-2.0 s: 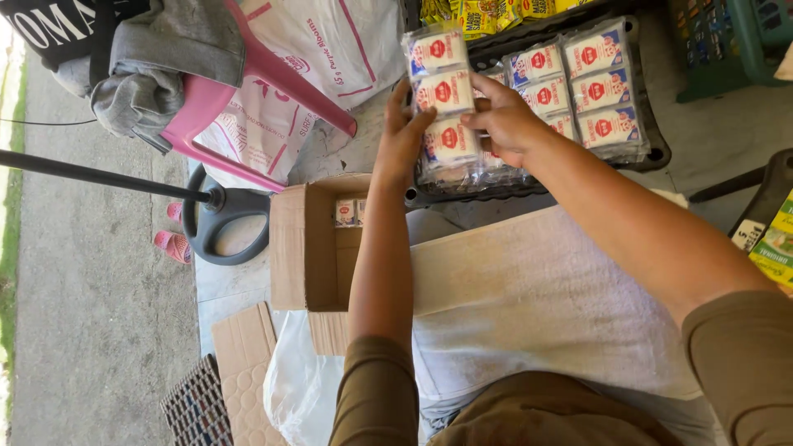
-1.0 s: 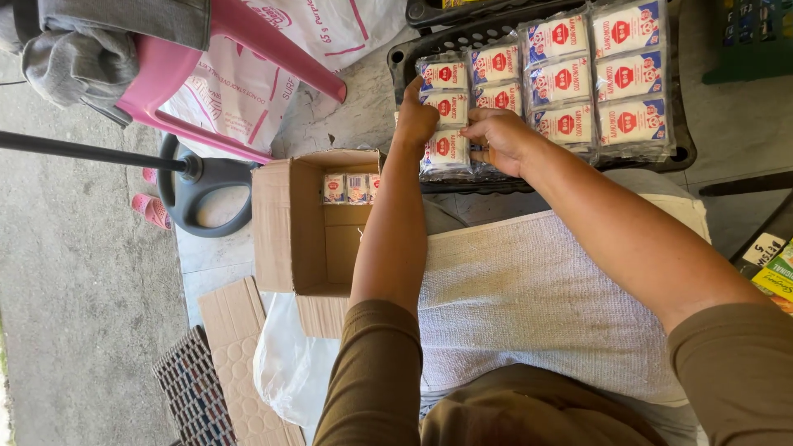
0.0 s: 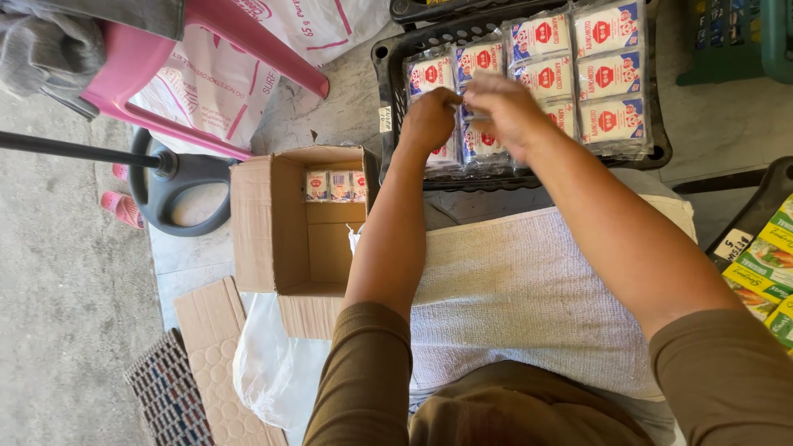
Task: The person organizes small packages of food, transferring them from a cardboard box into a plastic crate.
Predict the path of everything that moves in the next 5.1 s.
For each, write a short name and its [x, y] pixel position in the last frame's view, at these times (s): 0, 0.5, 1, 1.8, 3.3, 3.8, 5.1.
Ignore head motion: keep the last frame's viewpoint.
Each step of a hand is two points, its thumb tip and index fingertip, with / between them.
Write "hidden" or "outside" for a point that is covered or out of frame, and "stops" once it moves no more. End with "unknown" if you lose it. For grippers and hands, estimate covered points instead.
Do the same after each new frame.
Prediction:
clear-wrapped bundle of white and red seasoning sachets: [544, 78] [532, 80] [521, 87] [435, 96] [429, 108] [426, 99] hidden
clear-wrapped bundle of white and red seasoning sachets: [610, 76] [610, 76] [610, 76] [610, 76] [610, 76] [599, 75] [454, 85]
left hand: [448, 108]/[457, 101] [509, 90]/[496, 71] [520, 96]/[500, 77] [427, 109]/[412, 81] [438, 142]/[443, 91] [501, 99]/[504, 70] [440, 89]/[422, 56]
right hand: [470, 95]/[467, 81] [560, 49]/[576, 32] [544, 60]/[545, 52] [466, 84]/[457, 77] [482, 140]/[463, 102] [613, 61]/[650, 13] [480, 86]/[479, 51]

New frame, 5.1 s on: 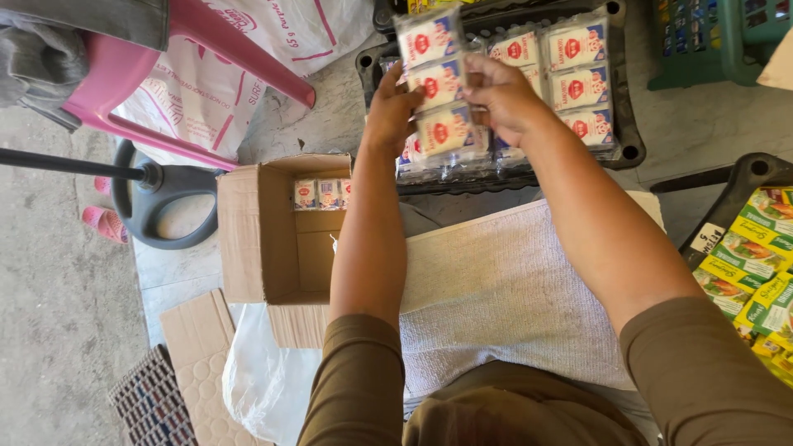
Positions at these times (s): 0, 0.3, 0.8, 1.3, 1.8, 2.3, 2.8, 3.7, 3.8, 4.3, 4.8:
clear-wrapped bundle of white and red seasoning sachets: [439, 87] [406, 112] stops
clear-wrapped bundle of white and red seasoning sachets: [580, 88] [580, 88] [580, 88] [580, 88] [580, 88] [580, 88] [572, 84] [569, 88] [570, 87] [567, 84] [532, 49]
left hand: [425, 91]/[406, 59] [398, 116]/[385, 86] [402, 118]/[381, 91] [403, 123]/[378, 89] [426, 117]/[421, 78] [420, 106]/[419, 70] [444, 92]/[439, 59] [457, 94]/[454, 62] [455, 95]/[453, 63] [455, 96]/[452, 63] [438, 92]/[434, 60]
right hand: [465, 87]/[462, 52] [426, 122]/[418, 104] [425, 118]/[423, 101] [430, 113]/[425, 100] [437, 104]/[436, 89] [539, 41]/[564, 2] [597, 76]/[619, 50] [579, 74]/[601, 67] [576, 74]/[595, 71] [562, 80]/[591, 55] [546, 26]/[557, 12]

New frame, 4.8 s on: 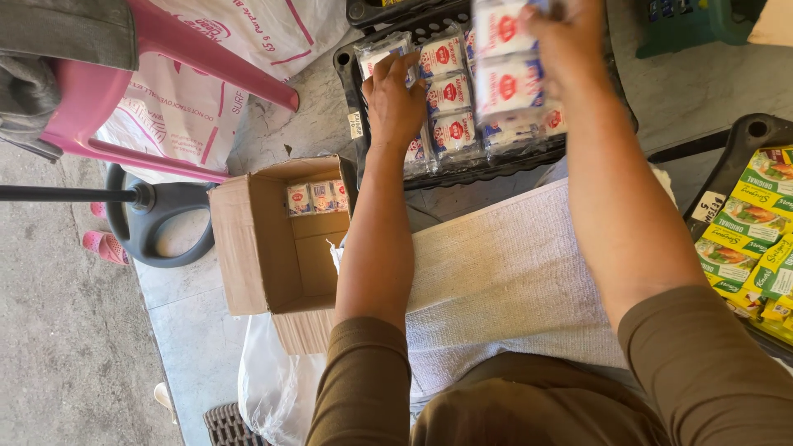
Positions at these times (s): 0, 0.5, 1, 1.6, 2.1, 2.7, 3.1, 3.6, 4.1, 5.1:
clear-wrapped bundle of white and red seasoning sachets: [511, 37] [443, 94] stops
clear-wrapped bundle of white and red seasoning sachets: [322, 197] [322, 197] [322, 197] [322, 197] [322, 197] [322, 197] [322, 197] [322, 197] [319, 203] [287, 169]
left hand: [419, 88]/[412, 56] [424, 92]/[413, 63] [451, 135]/[432, 78] [450, 145]/[433, 80] [448, 126]/[437, 74] [227, 164]/[219, 154] [334, 206]/[332, 196] [349, 202]/[353, 210] [340, 204]/[349, 203] [303, 156]/[300, 141]
right hand: [524, 11]/outside [450, 85]/[467, 44] [454, 104]/[462, 41] [454, 108]/[462, 42] [449, 84]/[454, 38] [337, 139]/[327, 125] [347, 223]/[331, 219] [343, 225]/[339, 225] [341, 235]/[335, 229] [345, 134]/[334, 110]

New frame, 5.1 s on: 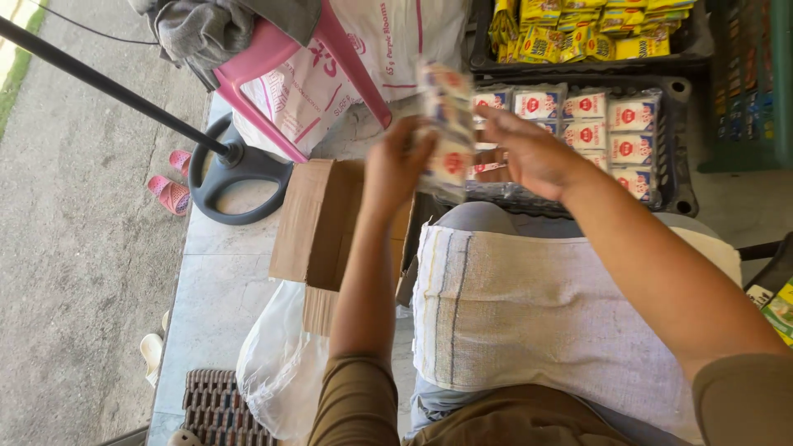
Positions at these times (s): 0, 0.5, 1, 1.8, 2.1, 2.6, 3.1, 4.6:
clear-wrapped bundle of white and red seasoning sachets: [446, 128] [645, 94] [631, 119] [653, 131] [659, 121] [652, 134] [653, 138] [643, 142]
left hand: [432, 135]/[429, 125] [652, 154]/[650, 123] [604, 127]/[597, 92] [597, 125]/[600, 103] [621, 139]/[607, 109] [626, 153]/[613, 114] [637, 167]/[622, 125] [501, 129]/[497, 117]
right hand: [488, 123]/[468, 110] [650, 87]/[621, 91] [635, 111]/[631, 94] [656, 123]/[658, 109] [667, 115]/[663, 102] [660, 125]/[669, 108] [661, 132]/[682, 111] [561, 138]/[557, 131]

